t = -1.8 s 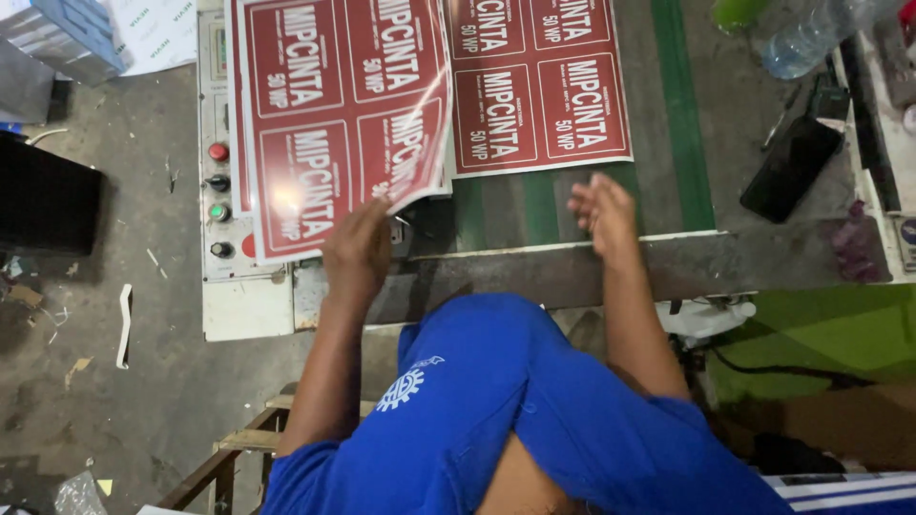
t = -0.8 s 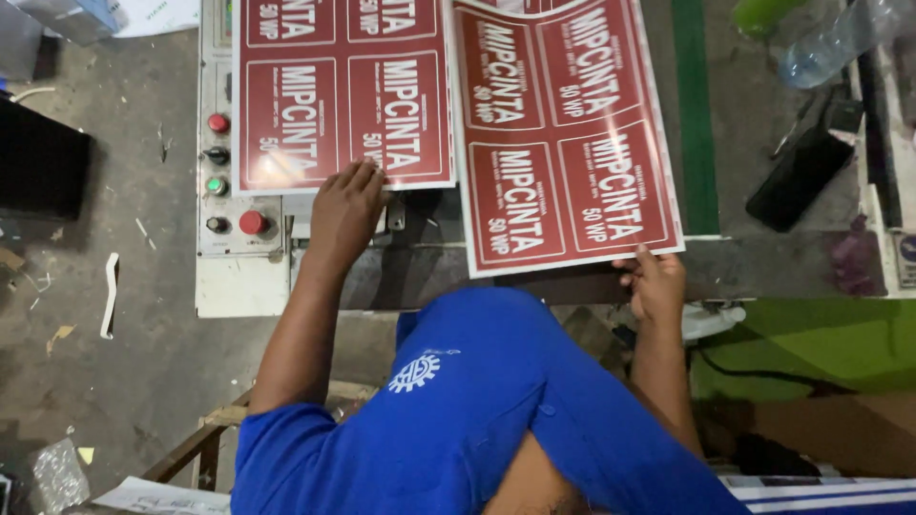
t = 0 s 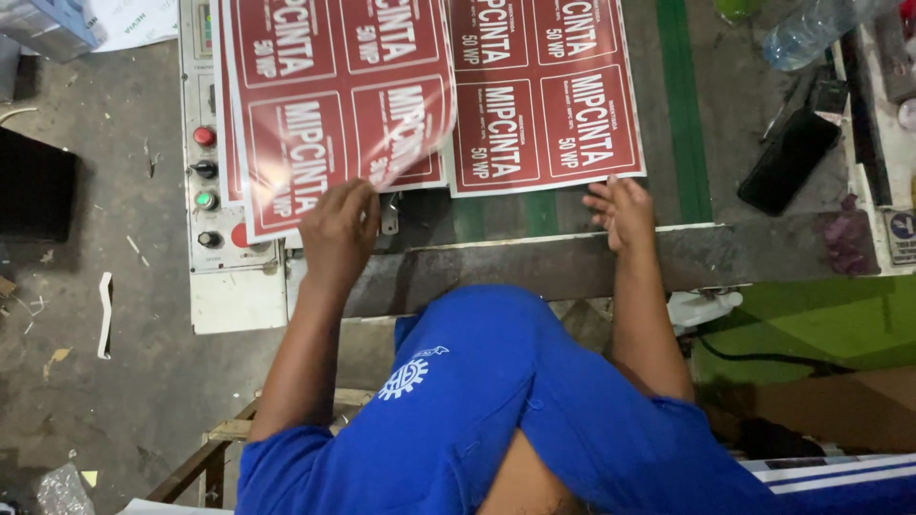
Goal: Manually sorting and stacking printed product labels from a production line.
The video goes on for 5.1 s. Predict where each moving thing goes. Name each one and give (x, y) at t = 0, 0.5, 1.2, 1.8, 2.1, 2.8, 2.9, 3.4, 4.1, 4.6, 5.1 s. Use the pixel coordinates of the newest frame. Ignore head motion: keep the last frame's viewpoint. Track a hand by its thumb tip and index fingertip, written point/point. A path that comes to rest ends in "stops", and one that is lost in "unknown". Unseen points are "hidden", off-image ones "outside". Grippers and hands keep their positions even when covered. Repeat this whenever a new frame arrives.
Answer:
red label sheet: (541, 69) (554, 29) hidden hidden hidden hidden hidden hidden hidden hidden hidden
red label sheet: (341, 89) (390, 128) (550, 137) (545, 105) (539, 46) (539, 46) (539, 46) (539, 46) hidden hidden hidden
red label sheet: hidden (254, 100) (254, 100) (346, 89) (362, 94) (400, 104) (399, 100) (409, 103) (542, 91) (509, 6) (509, 6)
red label sheet: hidden hidden hidden hidden hidden (261, 111) (261, 111) (261, 111) (336, 76) (309, 75) (432, 93)
left hand: (373, 196)/(369, 190) (487, 245)/(484, 223) (377, 187)/(370, 165) (385, 188)/(380, 180) (410, 214)/(407, 199) (423, 206)/(416, 182) (420, 203)/(408, 178) (420, 203)/(408, 184) (381, 189)/(378, 186) (347, 161)/(347, 149) (500, 230)/(494, 205)
right hand: (613, 173)/(608, 176) (517, 220)/(509, 216) (632, 245)/(629, 240) (608, 204)/(608, 205) (591, 207)/(587, 198) (535, 215)/(522, 206) (518, 219)/(503, 229) (534, 193)/(531, 186) (612, 184)/(611, 178) (585, 160)/(578, 150) (539, 202)/(532, 191)

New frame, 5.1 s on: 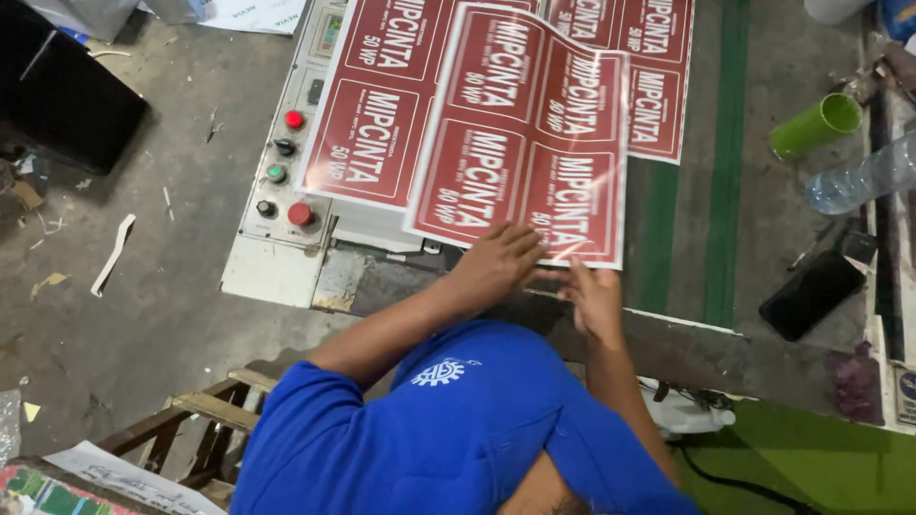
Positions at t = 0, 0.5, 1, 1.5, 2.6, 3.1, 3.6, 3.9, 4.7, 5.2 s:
red label sheet: (524, 134) (615, 219) (600, 158) (635, 109) hidden hidden hidden hidden hidden hidden
red label sheet: (379, 97) (379, 97) (439, 95) (490, 128) (627, 189) (664, 108) (664, 108) (664, 108) hidden hidden
red label sheet: hidden hidden hidden (361, 85) (446, 93) (456, 89) (531, 148) (592, 183) (611, 180) (611, 109)
red label sheet: hidden hidden hidden hidden hidden hidden (427, 73) (427, 73) (479, 87) (440, 66)
left hand: (538, 271)/(539, 247) (436, 224)/(442, 213) (445, 206)/(442, 199) (508, 261)/(513, 246) (442, 196)/(438, 193) (445, 194)/(444, 187) (534, 274)/(539, 253) (465, 221)/(460, 192) (442, 194)/(436, 189) (429, 164)/(426, 162)
right hand: (573, 258)/(568, 247) (658, 332)/(656, 323) (641, 253)/(639, 254) (558, 276)/(553, 261) (630, 301)/(635, 289) (631, 269)/(623, 266) (572, 264)/(567, 253) (633, 301)/(634, 290) (629, 288)/(630, 282) (626, 282)/(623, 270)

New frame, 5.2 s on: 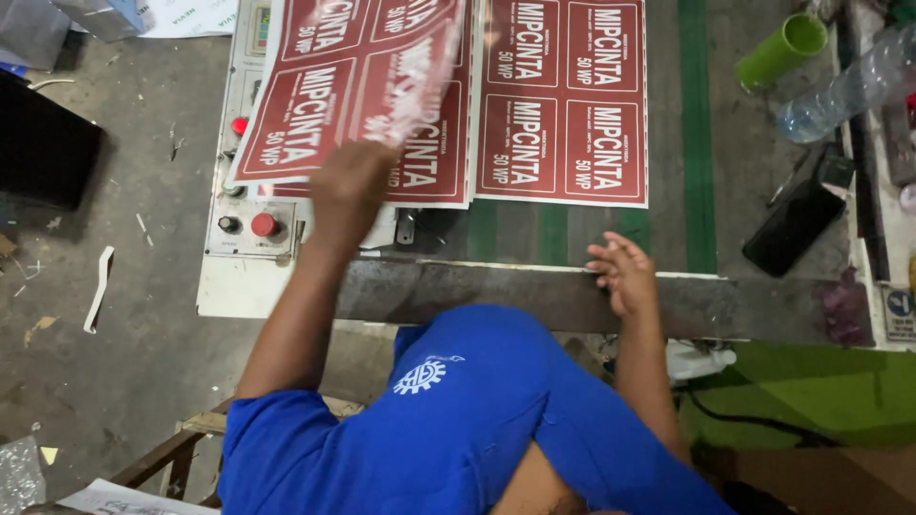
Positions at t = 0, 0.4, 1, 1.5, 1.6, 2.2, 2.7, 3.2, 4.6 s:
red label sheet: (351, 64) (415, 148) (573, 193) (568, 158) (569, 142) (625, 76) (625, 76) (625, 76) hidden
red label sheet: (434, 136) (434, 136) (434, 136) (372, 79) (371, 78) (419, 104) (528, 140) (574, 186) (612, 86)
red label sheet: hidden hidden hidden hidden hidden (286, 105) (286, 105) (373, 79) (496, 150)
left hand: (388, 160)/(385, 158) (506, 260)/(504, 237) (418, 211)/(419, 196) (404, 177)/(396, 176) (400, 177)/(395, 173) (485, 235)/(483, 220) (448, 213)/(438, 195) (397, 182)/(393, 180) (459, 209)/(457, 196)
right hand: (612, 246)/(609, 234) (543, 240)/(536, 230) (646, 292)/(642, 288) (625, 263)/(624, 254) (622, 239)/(618, 235) (548, 239)/(541, 227) (597, 253)/(595, 246) (646, 289)/(644, 283) (584, 246)/(591, 232)

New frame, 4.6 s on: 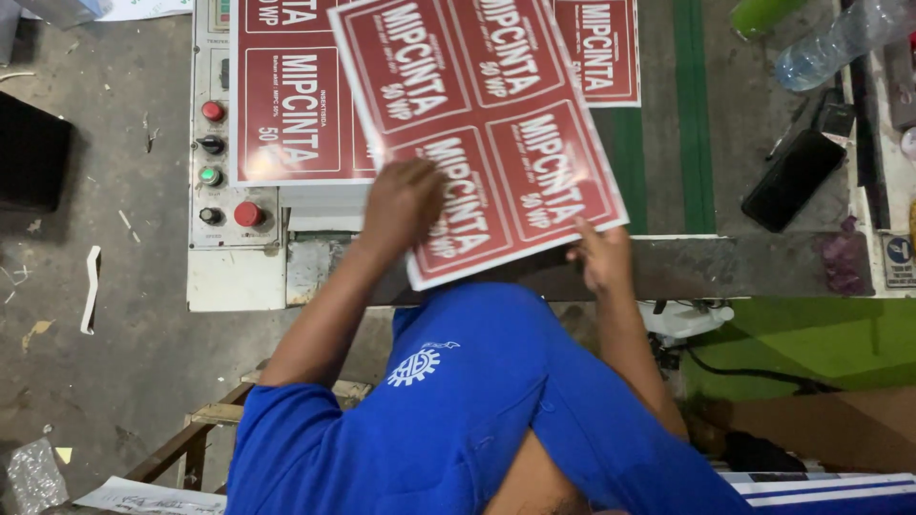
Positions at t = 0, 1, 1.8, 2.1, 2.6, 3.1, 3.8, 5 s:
red label sheet: (477, 126) (555, 119) (576, 50) (576, 50) hidden hidden hidden hidden
red label sheet: (289, 79) (346, 67) (319, 76) (419, 89) (563, 124) (559, 130) (565, 47) hidden
red label sheet: hidden hidden (430, 99) (303, 102) (371, 76) (357, 74) (388, 90) (557, 126)
red label sheet: hidden hidden hidden hidden hidden hidden (252, 107) (353, 64)
left hand: (446, 190)/(443, 177) (379, 148)/(372, 149) (369, 134)/(372, 136) (494, 224)/(501, 196) (411, 184)/(385, 165) (360, 167)/(358, 154) (436, 212)/(442, 188) (397, 172)/(385, 176)
right hand: (578, 218)/(585, 203) (616, 211)/(616, 205) (560, 211)/(556, 195) (513, 205)/(501, 202) (640, 233)/(638, 225) (619, 232)/(616, 226) (559, 197)/(553, 185) (605, 227)/(604, 221)

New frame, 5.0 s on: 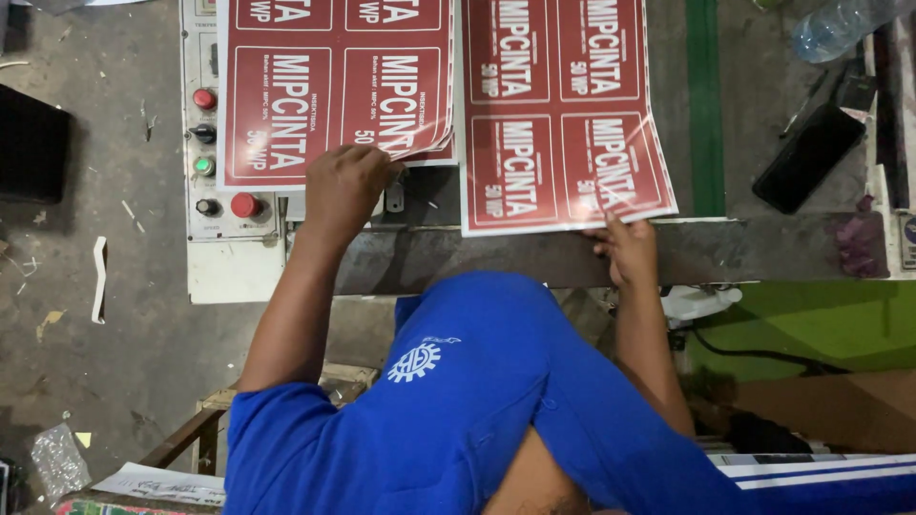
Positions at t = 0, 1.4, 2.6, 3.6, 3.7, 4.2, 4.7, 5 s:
red label sheet: (558, 109) (634, 15) hidden hidden hidden hidden hidden hidden
red label sheet: (339, 51) (525, 103) (569, 51) hidden hidden hidden hidden hidden
red label sheet: hidden (320, 52) (381, 73) (582, 130) (582, 135) (560, 84) (581, 41) (581, 41)
red label sheet: hidden hidden (245, 89) (245, 89) (340, 55) (338, 60) (390, 72) (415, 102)
left hand: (391, 163)/(379, 167) (419, 202)/(405, 164) (457, 196)/(454, 181) (389, 158)/(390, 148) (380, 150)/(382, 148) (362, 128)/(357, 126) (467, 199)/(465, 185) (516, 229)/(510, 203)
right hand: (609, 212)/(609, 206) (623, 213)/(624, 202) (568, 204)/(563, 192) (658, 238)/(657, 230) (655, 244)/(652, 239) (622, 178)/(622, 174) (560, 205)/(557, 188) (536, 203)/(530, 193)

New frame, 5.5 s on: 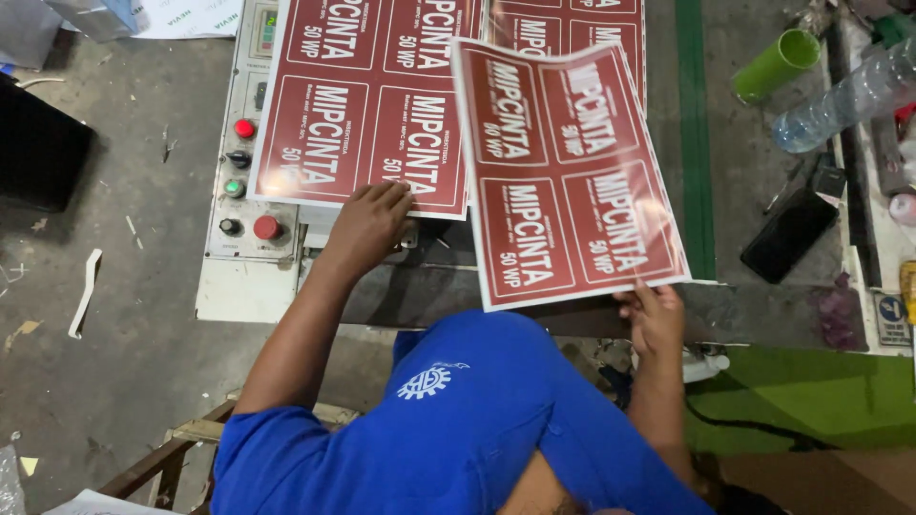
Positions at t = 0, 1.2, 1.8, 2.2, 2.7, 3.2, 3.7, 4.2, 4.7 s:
red label sheet: (561, 172) (582, 95) (582, 95) hidden hidden hidden hidden hidden hidden
red label sheet: (369, 83) (333, 100) (442, 147) (566, 163) (574, 161) (569, 84) (569, 84) (569, 84) hidden
red label sheet: hidden (424, 113) (424, 113) (383, 95) (379, 100) (380, 110) (450, 146) (580, 184) (578, 175)
left hand: (413, 222)/(409, 196) (361, 158)/(362, 158) (501, 257)/(501, 237) (432, 241)/(428, 202) (390, 194)/(389, 182) (412, 217)/(414, 201) (504, 278)/(503, 257) (436, 202)/(425, 169) (402, 193)/(411, 170)
right hand: (640, 280)/(638, 274) (602, 251)/(601, 236) (551, 245)/(545, 238) (641, 280)/(641, 270) (623, 267)/(623, 257) (607, 244)/(602, 235) (534, 251)/(529, 242) (642, 292)/(643, 288) (636, 275)/(638, 265)

